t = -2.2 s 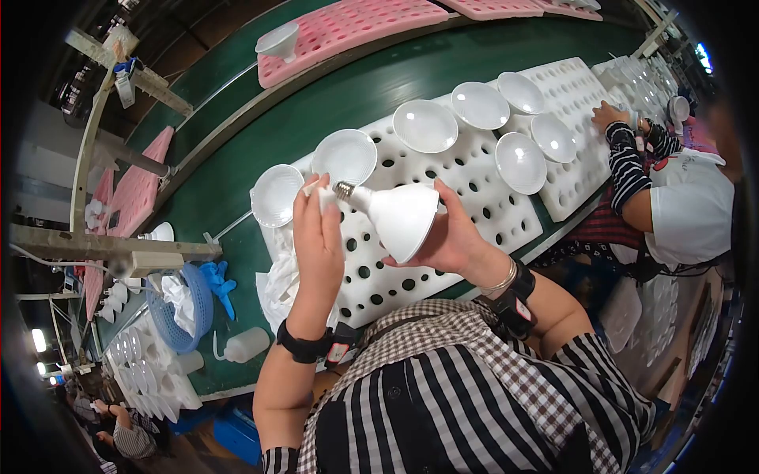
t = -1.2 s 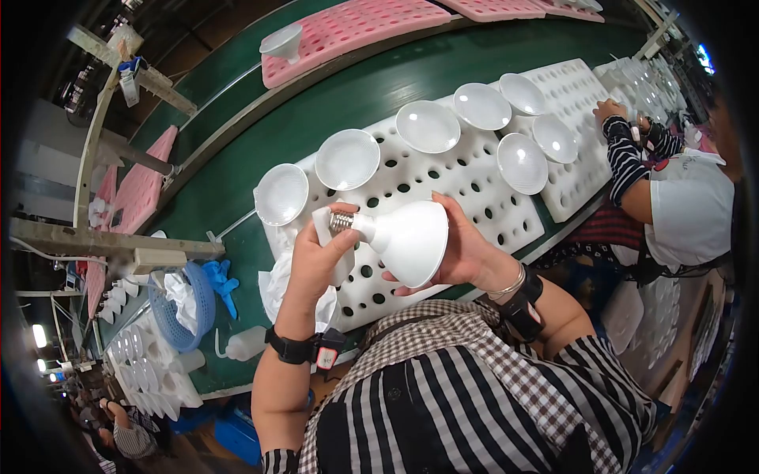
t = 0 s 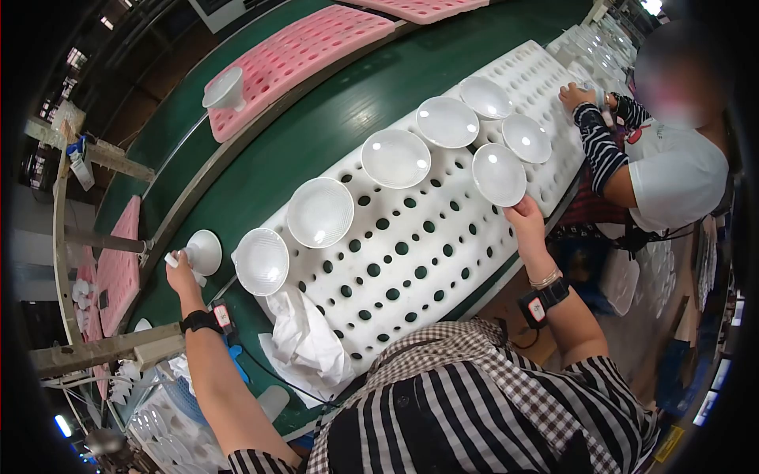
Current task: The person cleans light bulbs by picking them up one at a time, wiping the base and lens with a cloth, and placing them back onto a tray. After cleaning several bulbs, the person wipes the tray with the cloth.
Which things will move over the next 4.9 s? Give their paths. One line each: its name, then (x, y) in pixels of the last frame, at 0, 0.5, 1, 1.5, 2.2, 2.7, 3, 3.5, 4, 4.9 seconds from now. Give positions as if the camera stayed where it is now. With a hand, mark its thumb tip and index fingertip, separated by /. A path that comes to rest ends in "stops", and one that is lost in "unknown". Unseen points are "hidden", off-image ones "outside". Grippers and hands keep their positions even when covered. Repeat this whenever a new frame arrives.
white reflector light bulb: (200, 252) (181, 384) stops
white reflector light bulb: (499, 175) (493, 166) (485, 202) (390, 287) (393, 298) (397, 284) (405, 277) (399, 292) (397, 298) (400, 317)
small white wiping pad: (180, 264) (225, 328) (297, 330) (449, 307) (358, 267) (330, 286) (333, 294) (366, 304) (364, 304) (354, 275)
left hand: (181, 251)/(178, 251) (214, 317)/(206, 311) (321, 347)/(306, 325) (435, 332)/(448, 309) (367, 284)/(352, 253) (341, 295)/(324, 267) (348, 310)/(325, 270) (401, 326)/(361, 272) (392, 327)/(359, 278) (376, 300)/(355, 254)
right hand: (504, 203)/(508, 191) (479, 181)/(487, 167) (474, 211)/(478, 193) (403, 295)/(381, 275) (391, 301)/(384, 279) (407, 305)/(387, 260) (418, 298)/(404, 249) (413, 299)/(403, 268) (411, 301)/(401, 275) (411, 306)/(401, 288)

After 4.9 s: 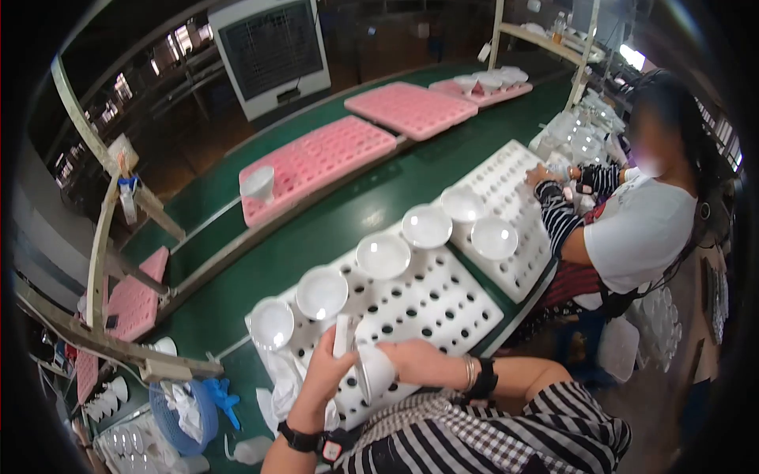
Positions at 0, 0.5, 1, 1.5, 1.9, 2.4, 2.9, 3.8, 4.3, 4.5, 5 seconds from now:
white reflector light bulb: (375, 370) (391, 370) (395, 388) (389, 376) (385, 386) (392, 385) (391, 388) (381, 370) (380, 381) (386, 366) (379, 343)
small white wiping pad: (343, 337) (365, 365) (366, 373) (356, 366) (351, 370) (362, 377) (355, 372) (330, 368) (352, 342) (363, 375) (315, 348)
left hand: (357, 355)/(346, 323) (374, 386)/(367, 345) (374, 398)/(373, 352) (367, 383)/(371, 343) (361, 368)/(365, 346) (376, 390)/(378, 356) (368, 380)/(374, 349) (331, 350)/(334, 340) (345, 346)/(361, 337) (376, 373)/(369, 343) (323, 341)/(318, 324)
right hand: (389, 369)/(382, 355) (404, 385)/(395, 362) (402, 411)/(387, 366) (401, 393)/(379, 352) (398, 388)/(378, 360) (408, 408)/(383, 357) (410, 396)/(380, 347) (391, 397)/(378, 349) (389, 391)/(372, 358) (382, 384)/(368, 349) (396, 361)/(384, 331)

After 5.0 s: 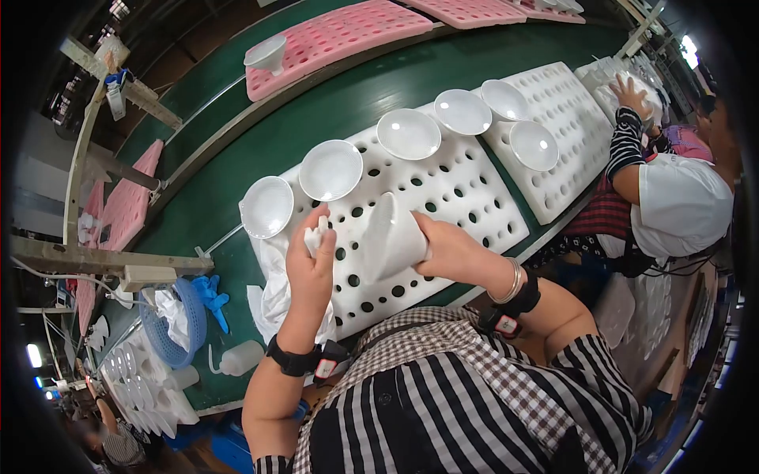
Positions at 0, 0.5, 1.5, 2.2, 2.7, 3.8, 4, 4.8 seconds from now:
white reflector light bulb: (396, 238) (400, 262) (390, 238) (430, 218) (405, 236) (415, 228) (407, 241) (400, 217)
small white wiping pad: (317, 238) (354, 253) (345, 264) (364, 251) (378, 241) (393, 242) (354, 206) (340, 226)
left hand: (327, 230)/(323, 208) (378, 261)/(372, 233) (363, 237)/(361, 222) (368, 292)/(366, 258) (369, 259)/(369, 230) (390, 265)/(396, 233) (353, 222)/(351, 194) (336, 210)/(341, 200)
right hand: (415, 265)/(404, 224) (394, 269)/(389, 240) (427, 240)/(400, 197) (463, 205)/(437, 188) (416, 223)/(416, 201) (436, 194)/(400, 208) (432, 196)/(394, 214) (436, 186)/(393, 192)

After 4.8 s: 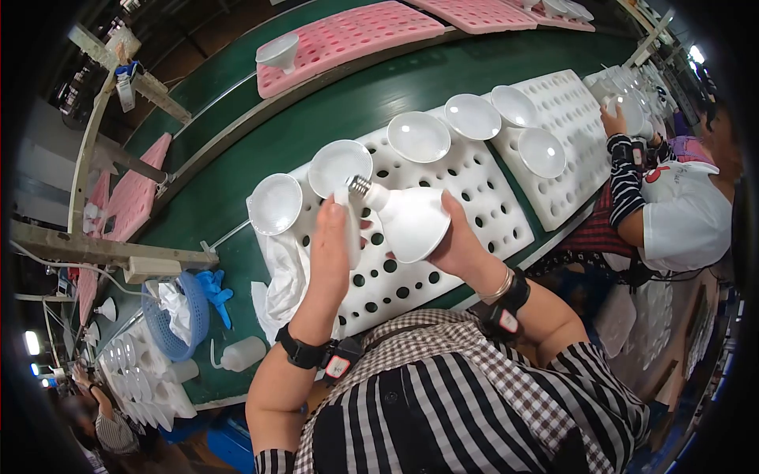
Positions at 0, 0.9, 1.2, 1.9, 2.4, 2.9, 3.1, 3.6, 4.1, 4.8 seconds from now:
white reflector light bulb: (408, 218) (394, 244) (395, 230) (403, 230) (409, 224) (409, 223) (407, 218) (390, 234) (408, 252) (244, 158)
small white wiping pad: (349, 225) (349, 228) (348, 230) (327, 206) (411, 240) (393, 222) (342, 211) (331, 216) (348, 230) (218, 216)
left hand: (345, 209)/(350, 199) (377, 236)/(374, 210) (355, 212)/(356, 199) (327, 217)/(321, 202) (398, 258)/(396, 233) (390, 239)/(389, 221) (341, 222)/(342, 214) (351, 219)/(348, 201) (377, 243)/(365, 220) (201, 190)/(213, 188)
right hand: (445, 189)/(402, 194) (424, 201)/(373, 229) (439, 191)/(384, 202) (437, 194)/(383, 204) (441, 201)/(397, 205) (437, 199)/(395, 199) (443, 192)/(390, 197) (425, 203)/(387, 217) (420, 217)/(388, 232) (427, 213)/(404, 225)

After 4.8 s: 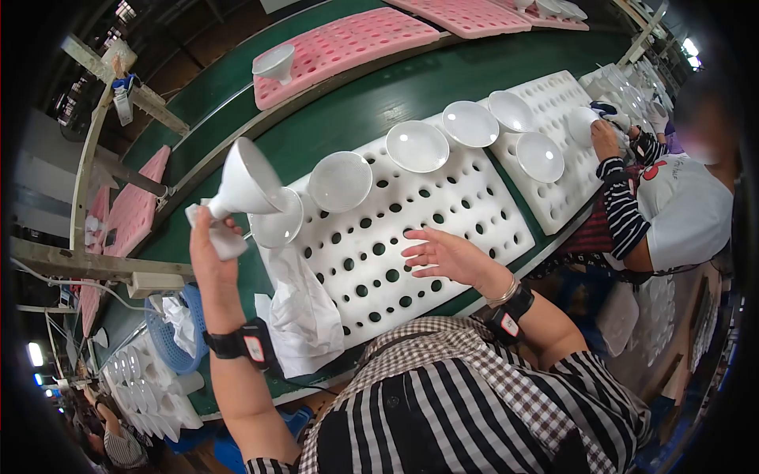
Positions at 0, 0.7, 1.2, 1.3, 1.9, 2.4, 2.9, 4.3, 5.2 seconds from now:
white reflector light bulb: (245, 184) (219, 165) (200, 133) (171, 301) stops
white reflector light bulb: (276, 219) (276, 219) (276, 219) (276, 219) (284, 231) (341, 266) (394, 284) (393, 270) (390, 265)
small white wiping pad: (221, 235) (200, 196) (231, 187) (247, 203) (250, 232) (289, 260) (415, 263) (377, 262) (366, 265)
left hand: (203, 209)/(214, 206) (212, 192)/(205, 194) (237, 190)/(230, 186) (249, 201)/(244, 202) (262, 230)/(262, 220) (308, 263)/(305, 241) (410, 278)/(418, 254) (397, 289)/(380, 235) (383, 291)/(370, 236)
right hand: (429, 227)/(407, 238) (437, 236)/(422, 241) (434, 239)/(419, 244) (426, 241)/(414, 247) (296, 259)/(300, 228) (340, 271)/(331, 231) (378, 287)/(371, 267) (389, 273)/(386, 254) (404, 269)/(403, 252)

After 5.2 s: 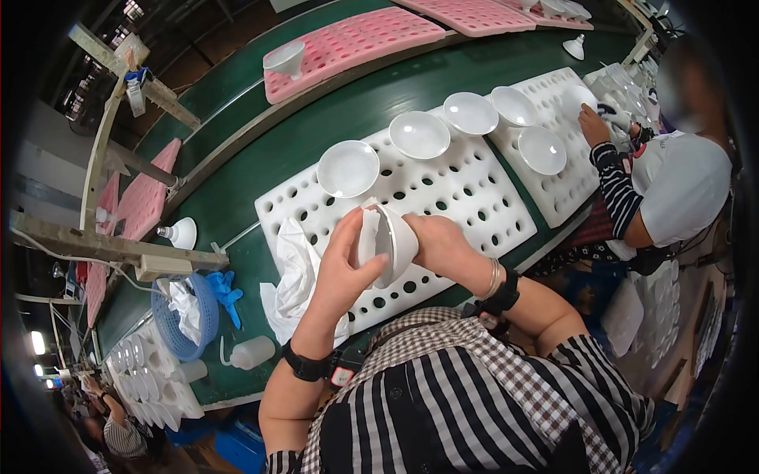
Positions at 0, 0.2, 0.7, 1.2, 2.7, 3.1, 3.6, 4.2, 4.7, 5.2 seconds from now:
white reflector light bulb: (393, 244) (393, 244) (395, 251) (393, 257) (395, 283) (395, 239) (394, 242) (385, 268) (393, 262) (398, 245)
small white wiping pad: (368, 237) (370, 237) (369, 239) (342, 241) (349, 262) (349, 249) (356, 254) (348, 239) (348, 248) (354, 258)
left hand: (383, 262)/(372, 211) (383, 263)/(370, 214) (377, 263)/(367, 211) (355, 237)/(362, 219) (372, 262)/(372, 229) (373, 252)/(361, 215) (375, 261)/(370, 220) (365, 238)/(366, 206) (371, 248)/(366, 210) (379, 265)/(375, 221)
right hand: (406, 249)/(405, 231) (405, 249)/(407, 231) (411, 248)/(410, 235) (408, 243)/(402, 231) (417, 313)/(394, 286) (412, 249)/(405, 213) (410, 247)/(404, 219) (406, 263)/(387, 231) (418, 275)/(397, 236) (419, 252)/(404, 207)

